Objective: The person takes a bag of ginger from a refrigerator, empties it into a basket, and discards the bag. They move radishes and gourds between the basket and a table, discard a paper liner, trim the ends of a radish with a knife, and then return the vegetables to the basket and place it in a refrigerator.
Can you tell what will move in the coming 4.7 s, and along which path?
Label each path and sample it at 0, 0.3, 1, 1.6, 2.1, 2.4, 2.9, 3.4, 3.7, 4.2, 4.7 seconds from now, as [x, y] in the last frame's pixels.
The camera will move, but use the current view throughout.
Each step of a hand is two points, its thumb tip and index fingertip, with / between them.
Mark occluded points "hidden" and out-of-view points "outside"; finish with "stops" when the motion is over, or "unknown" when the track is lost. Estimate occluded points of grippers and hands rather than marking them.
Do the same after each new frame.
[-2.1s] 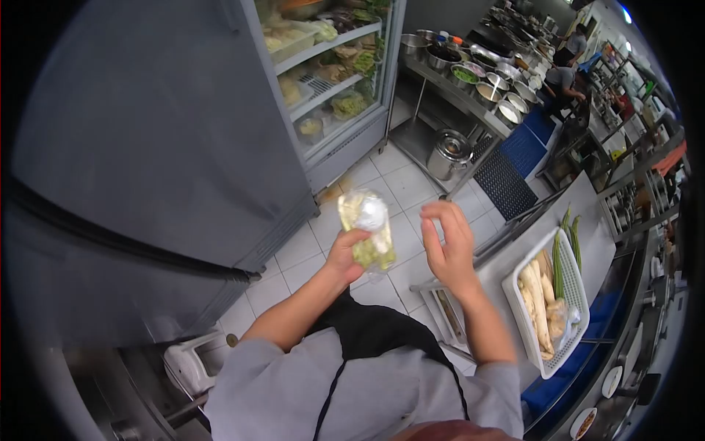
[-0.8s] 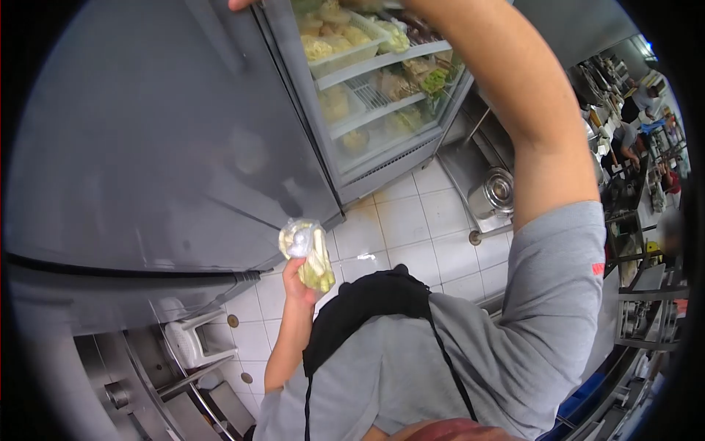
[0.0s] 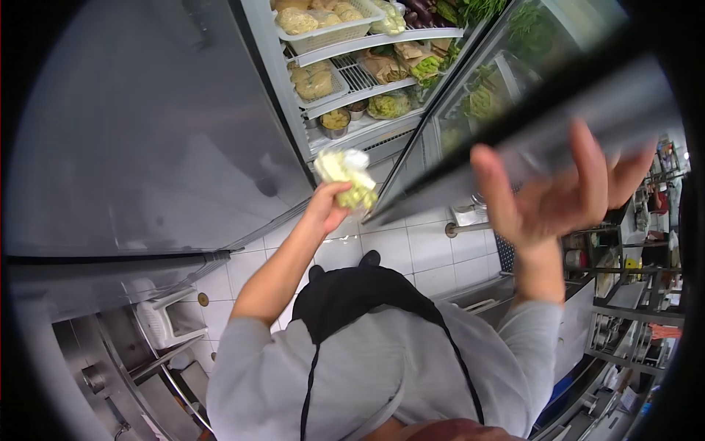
plastic bag of pale green stalks: [346, 178] [385, 101] [356, 70] [382, 82] hidden hidden hidden hidden hidden hidden hidden
glass refrigerator door: [496, 105] [548, 127] [544, 139] [500, 145] [457, 134] [413, 96] [453, 139] stops
plastic bag of ginger: [493, 418] [493, 418] [493, 418] [493, 418] [493, 418] [493, 418] [493, 418] [496, 415] [497, 438] stops
left hand: [349, 183]/[354, 169] [391, 102]/[388, 96] [375, 80]/[358, 73] [415, 223]/[406, 173] [387, 172]/[407, 146] [349, 117]/[353, 90] [413, 173]/[409, 142] [509, 401]/[520, 398] [496, 397]/[504, 391] [500, 386]/[509, 385] [473, 419]/[488, 407]
right hand: [507, 142]/[574, 145] [571, 220]/[642, 255] [588, 226]/[637, 229] [454, 252]/[511, 207] [385, 327]/[394, 321] [383, 348]/[392, 347] [441, 408]/[440, 409] [488, 425]/[503, 421] outside outside outside/[499, 439]

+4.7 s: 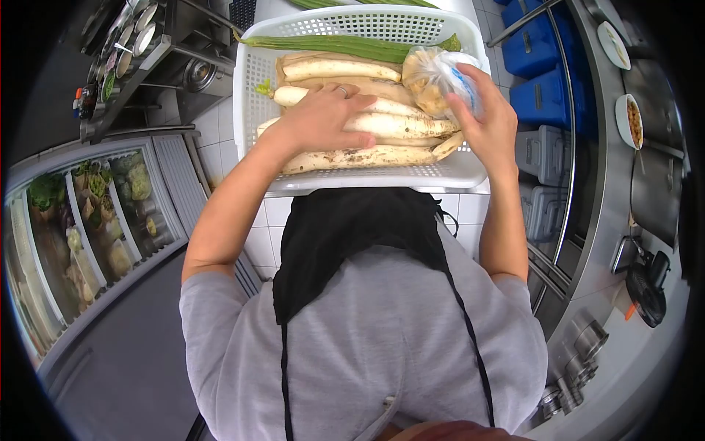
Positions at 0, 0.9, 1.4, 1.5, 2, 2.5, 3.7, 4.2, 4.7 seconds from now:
plastic bag of ginger: [437, 80] [448, 88] [415, 79] stops
dirt-speckled white radish: [363, 158] [363, 158] [368, 166] [373, 165] [351, 147] [357, 104] [341, 51] [319, 43] outside
long thick white radish: [374, 126] [393, 142] [307, 166] stops
left hand: [369, 136]/[367, 95] [357, 142]/[374, 94] [313, 177]/[315, 149] [319, 179]/[318, 152] [319, 165]/[313, 142] [313, 116]/[319, 75] [334, 41]/[304, 9] [270, 23]/[302, 7] [325, 126]/[323, 88]
right hand: [460, 90]/[460, 74] [489, 84]/[500, 67] [433, 132]/[432, 115] [428, 133]/[426, 119] [398, 161]/[389, 133] [407, 135]/[407, 111] [401, 101]/[375, 108] [384, 118]/[384, 88] outside

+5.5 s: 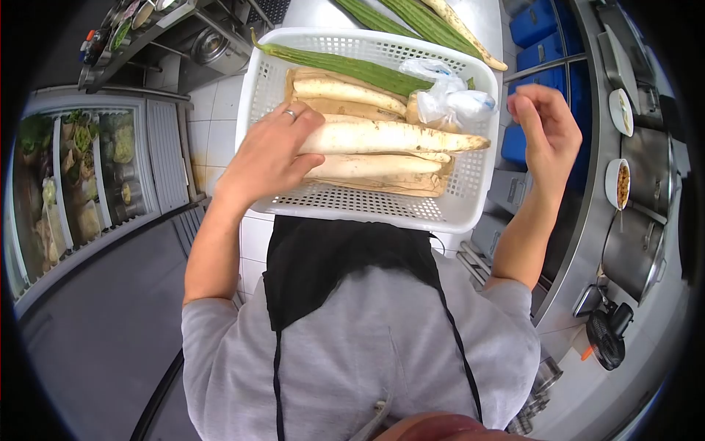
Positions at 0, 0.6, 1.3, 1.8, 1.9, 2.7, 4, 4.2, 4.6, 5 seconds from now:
plastic bag of ginger: [443, 105] [443, 105] [443, 105] [443, 105] [443, 105] [443, 105] [433, 122] [451, 124] [433, 118] [388, 152]
long thick white radish: [380, 137] outside [358, 25] [358, 25] [358, 25] hidden hidden hidden hidden hidden
long green ridged gourd: [352, 69] [352, 69] [352, 69] [352, 69] [352, 69] [367, 29] [375, 19] stops
long green ridged gourd: [372, 18] [372, 18] [366, 2] outside outside stops
curved green ridged gourd: [430, 24] [430, 24] outside outside outside hidden outside stops
left hand: [316, 156]/[319, 120] [268, 87]/[258, 31] [254, 103]/[252, 57] [257, 100]/[255, 57] [257, 100]/[253, 57] [259, 96]/[252, 60] [260, 93]/[254, 59] [261, 93]/[255, 59] [425, 110]/[415, 63] [410, 111]/[420, 116]
right hand: [515, 101]/[515, 98] [419, 19]/[431, 2] [418, 42]/[425, 27] [423, 35]/outside [421, 22]/outside [365, 27]/outside [465, 118]/[446, 93] [482, 123]/[463, 102] [455, 117]/[407, 79] [475, 58]/[463, 46]

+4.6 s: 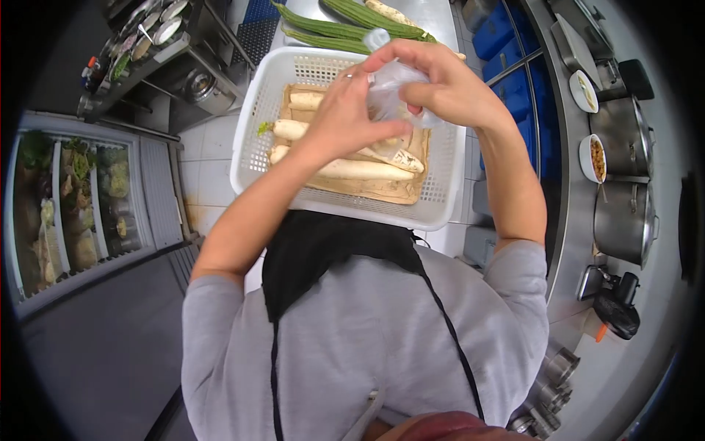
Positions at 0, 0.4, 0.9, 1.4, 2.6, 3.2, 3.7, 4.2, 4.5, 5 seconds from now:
plastic bag of ginger: [397, 101] [362, 131] [338, 110] [339, 139] [361, 118] [365, 113] [365, 121] [361, 119] [366, 117] [359, 136]
left hand: [393, 105]/[380, 69] [379, 103]/[389, 108] [329, 53]/[341, 66] [366, 113]/[357, 112] [345, 87]/[354, 72] [364, 108]/[368, 102] [361, 111]/[358, 100] [372, 111]/[366, 90] [368, 116]/[367, 99] [353, 116]/[352, 105]
right hand: [413, 97]/[373, 75] [424, 54]/[413, 47] [394, 90]/[366, 67] [410, 93]/[401, 77] [388, 81]/[364, 83] [373, 114]/[366, 101] [374, 110]/[368, 102] [385, 102]/[387, 100] [376, 115]/[376, 115] [365, 121]/[369, 115]

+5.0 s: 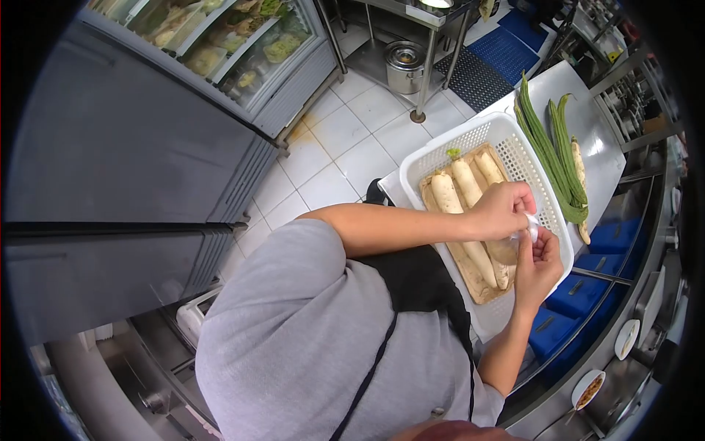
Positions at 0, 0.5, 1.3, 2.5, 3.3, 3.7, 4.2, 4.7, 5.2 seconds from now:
glass refrigerator door: [209, 39] [209, 39] [209, 39] [199, 26] outside outside outside [199, 34] [224, 22]
plastic bag of ginger: [514, 237] [517, 236] [129, 121] [131, 111] [205, 32] [210, 27] [152, 27] hidden hidden
left hand: [521, 221]/[527, 214] [521, 206]/[541, 199] [228, 122]/[242, 119] [203, 141]/[212, 139] [226, 40]/[226, 44] [232, 35]/[227, 42] [223, 76]/[228, 77] [201, 67]/[199, 62] [193, 53]/[190, 55]
right hand: [526, 232]/[531, 232] [562, 223]/[566, 226] [167, 72]/[180, 69] [105, 49]/[108, 31] outside outside [187, 22]/outside [266, 108]/[258, 101] [325, 172]/[329, 171]

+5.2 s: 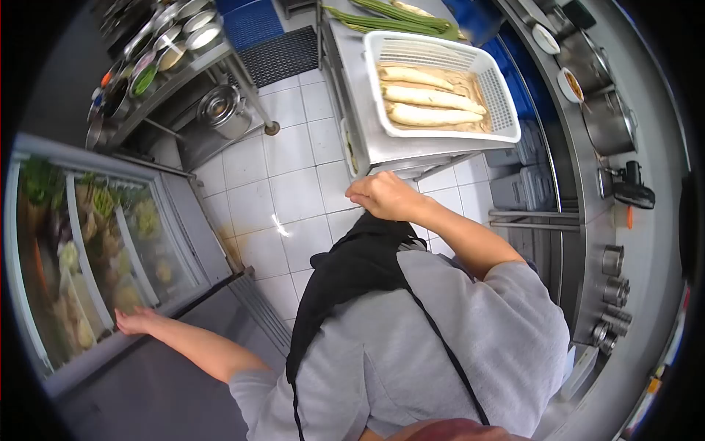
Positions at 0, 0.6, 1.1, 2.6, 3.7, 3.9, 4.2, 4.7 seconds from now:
glass refrigerator door: [99, 254] [243, 93] stops
white plastic basket: [441, 88] [469, 75] [465, 69] [477, 76] [471, 75] [472, 73] [472, 76] [467, 84]
white radish with green sprout: [433, 98] [433, 98] [433, 98] [455, 58] [420, 22] [445, 23] stops
short white radish: [416, 77] [421, 74] [435, 12] [438, 32] [438, 32] [438, 32] [438, 32] hidden
smooth white radish: [433, 116] [433, 116] [433, 116] [433, 116] [433, 116] [433, 116] [433, 114] [453, 49]
left hand: [117, 307]/[116, 312] [386, 80]/[372, 58] [381, 77]/[381, 54] [384, 59]/[366, 48] [387, 66]/[370, 56] [387, 67]/[371, 55] [387, 66]/[370, 58] [388, 72]/[370, 62]
right hand: [357, 197]/[355, 195] [438, 80]/[434, 75] [455, 28]/[453, 24] [463, 56]/[451, 65] [431, 25]/[424, 15] [445, 58]/[441, 51] [451, 122]/[442, 109] [467, 54]/[451, 54]

